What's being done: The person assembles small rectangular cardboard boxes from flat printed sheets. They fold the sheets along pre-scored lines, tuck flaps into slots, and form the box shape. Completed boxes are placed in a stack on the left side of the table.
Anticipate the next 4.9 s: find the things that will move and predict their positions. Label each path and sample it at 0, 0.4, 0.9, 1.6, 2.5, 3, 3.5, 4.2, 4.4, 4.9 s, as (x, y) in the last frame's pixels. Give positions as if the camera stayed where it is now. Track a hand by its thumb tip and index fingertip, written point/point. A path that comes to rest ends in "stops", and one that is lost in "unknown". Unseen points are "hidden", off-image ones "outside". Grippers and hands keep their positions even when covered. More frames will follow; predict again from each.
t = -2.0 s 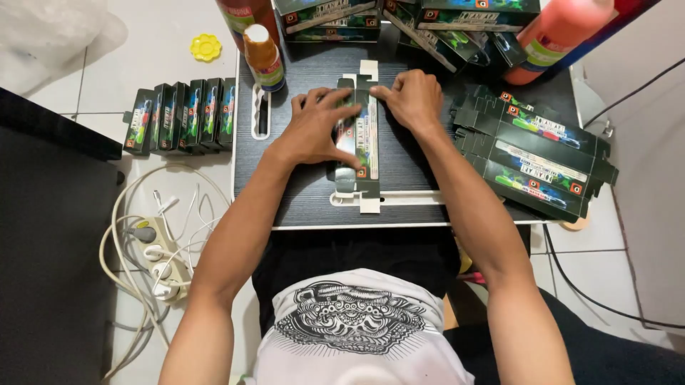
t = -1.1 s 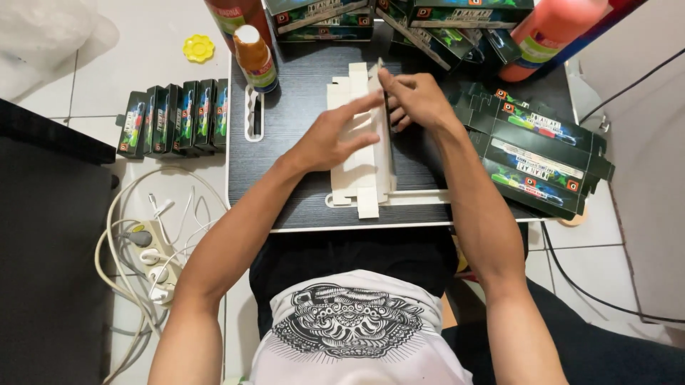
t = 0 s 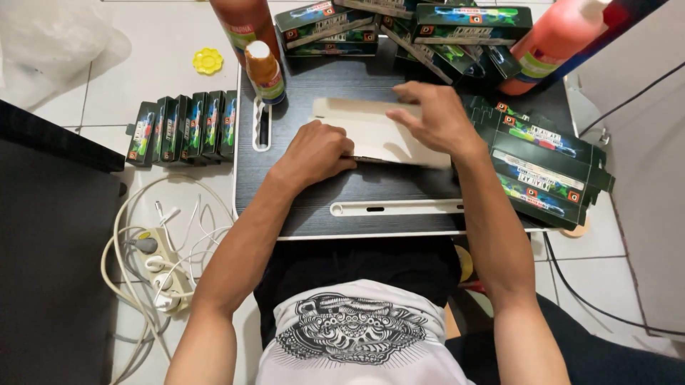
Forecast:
green printed cardboard box blank with white inside: (381, 134) (348, 151) (352, 147) stops
left hand: (356, 164)/(345, 160) (349, 167)/(352, 160) (362, 151)/(361, 118) (373, 163)/(368, 130) (369, 171)/(363, 132) (372, 185)/(363, 135) stops
right hand: (393, 113)/(392, 89) (408, 87)/(416, 102) (364, 135)/(377, 114) (371, 100)/(393, 108) (375, 165)/(396, 166) (377, 191)/(397, 176) (373, 168)/(395, 144) (367, 114)/(397, 115) (367, 103)/(396, 113) (370, 97)/(402, 108)

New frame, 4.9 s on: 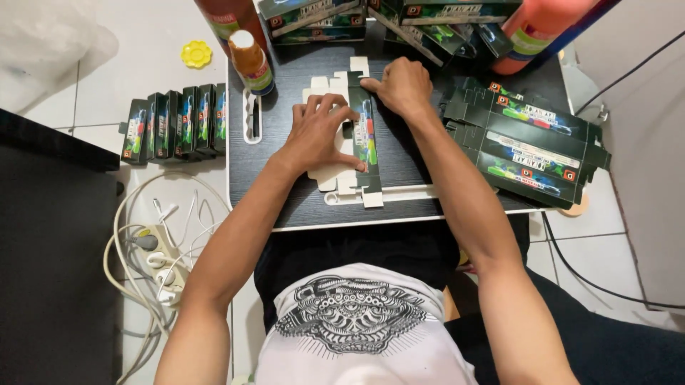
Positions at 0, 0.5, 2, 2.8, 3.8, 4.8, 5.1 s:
green printed cardboard box blank with white inside: (347, 134) (346, 134) (349, 131) (347, 130) (354, 99) (353, 113) (344, 110)
left hand: (364, 172)/(357, 119) (363, 170)/(356, 116) (361, 132)/(359, 104) (359, 131)/(358, 105) (325, 86)/(278, 55) (339, 135)/(347, 137) (358, 154)/(346, 141)
right hand: (360, 82)/(393, 92) (363, 141)/(391, 140) (379, 118)/(383, 111) (385, 111)/(389, 106) (401, 86)/(403, 100) (437, 63)/(420, 76) (396, 90)/(422, 64)

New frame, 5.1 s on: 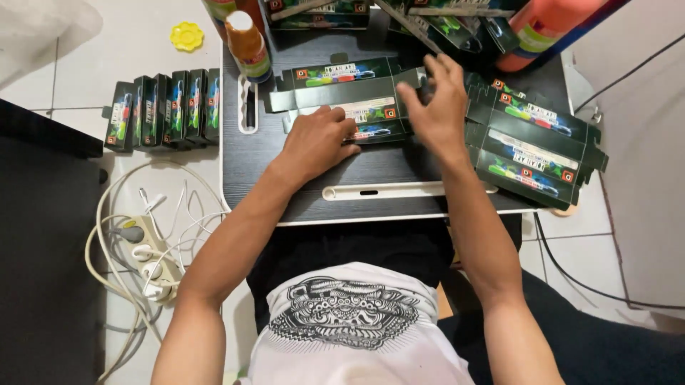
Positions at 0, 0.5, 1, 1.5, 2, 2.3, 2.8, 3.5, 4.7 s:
green printed cardboard box blank with white inside: (345, 103) (342, 95) (342, 97) (341, 97) (345, 106) (344, 104) (342, 105) (347, 106) (344, 122)
left hand: (358, 149)/(346, 135) (361, 134)/(355, 133) (344, 144)/(309, 124) (336, 149)/(313, 122) (354, 131)/(355, 108) (362, 131)/(350, 114) (339, 153)/(307, 122) (356, 139)/(348, 111) (357, 148)/(328, 86)
right hand: (400, 83)/(427, 57) (368, 135)/(375, 131) (381, 136)/(405, 115) (390, 138)/(393, 116) (382, 107)/(391, 88) (361, 124)/(381, 93) (372, 125)/(386, 86) (389, 101)/(406, 86) (369, 113)/(394, 91)

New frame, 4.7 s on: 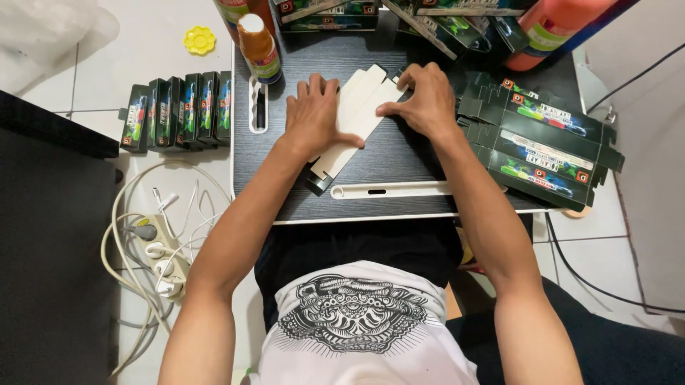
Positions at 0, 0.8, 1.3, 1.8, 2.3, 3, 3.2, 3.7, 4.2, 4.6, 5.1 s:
green printed cardboard box blank with white inside: (351, 122) (352, 122) (363, 131) (377, 123) (373, 118) (353, 101) (353, 98) (352, 99) (353, 101) (350, 101) (356, 99)
left hand: (364, 148)/(336, 87) (352, 154)/(331, 76) (373, 130)/(379, 88) (315, 98)/(353, 78) (354, 124)/(345, 129) (360, 129)/(345, 114) (365, 128)/(336, 111) (371, 134)/(332, 109) (349, 140)/(309, 107) (338, 143)/(293, 113) (345, 134)/(331, 94)
right hand: (376, 113)/(401, 91) (390, 94)/(404, 95) (403, 69)/(386, 88) (400, 92)/(397, 81) (372, 88)/(362, 60) (376, 118)/(375, 110) (368, 120)/(373, 103) (367, 123)/(370, 103) (374, 126)/(389, 82) (391, 121)/(398, 79) (402, 119)/(405, 94)

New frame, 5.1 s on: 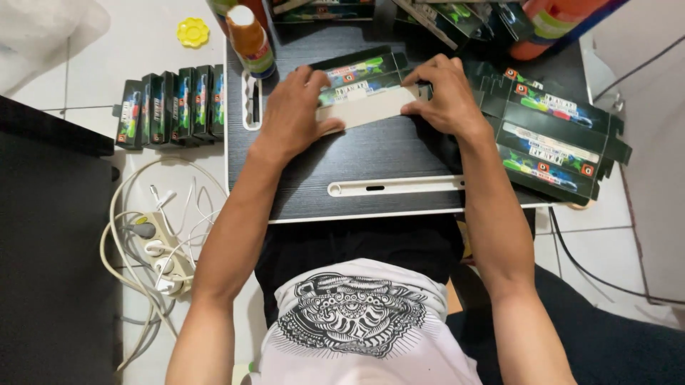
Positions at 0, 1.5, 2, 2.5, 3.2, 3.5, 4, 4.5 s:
green printed cardboard box blank with white inside: (353, 91) (372, 88) (375, 94) (372, 93) (374, 102) (371, 106) (371, 104) (377, 109)
left hand: (342, 128)/(327, 86) (340, 65)/(332, 71) (369, 86)/(354, 85) (374, 94)/(349, 70) (375, 107)/(382, 80) (370, 108)/(384, 90) (378, 112)/(378, 95) (383, 121)/(388, 114)
right hand: (401, 111)/(405, 85) (389, 74)/(422, 56) (385, 79)/(425, 55) (388, 77)/(410, 53) (382, 75)/(400, 79) (383, 82)/(399, 88) (387, 72)/(398, 89) (388, 75)/(403, 64)

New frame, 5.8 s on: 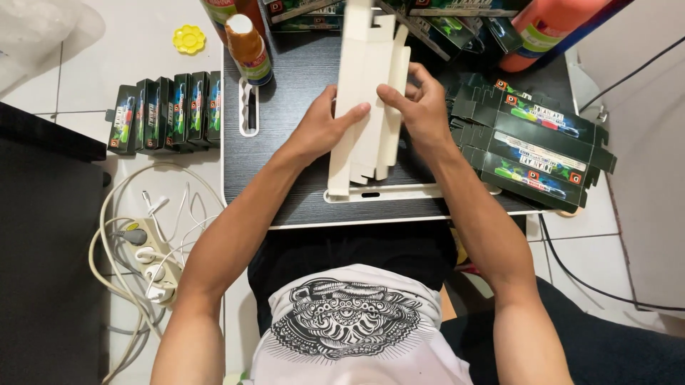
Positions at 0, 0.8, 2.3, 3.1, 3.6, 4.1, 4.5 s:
green printed cardboard box blank with white inside: (369, 102) (371, 139) (381, 144) (372, 147) stops
left hand: (368, 105)/(353, 91) (328, 82)/(324, 74) (349, 121)/(337, 108) (335, 107)/(351, 99) (349, 111)/(344, 106) (356, 120)/(343, 106) (355, 106)/(347, 103)
right hand: (379, 89)/(389, 69) (394, 93)/(416, 63) (355, 124)/(351, 105) (352, 130)/(361, 84) (345, 138)/(348, 100) (347, 135)/(356, 100) (357, 125)/(360, 95)

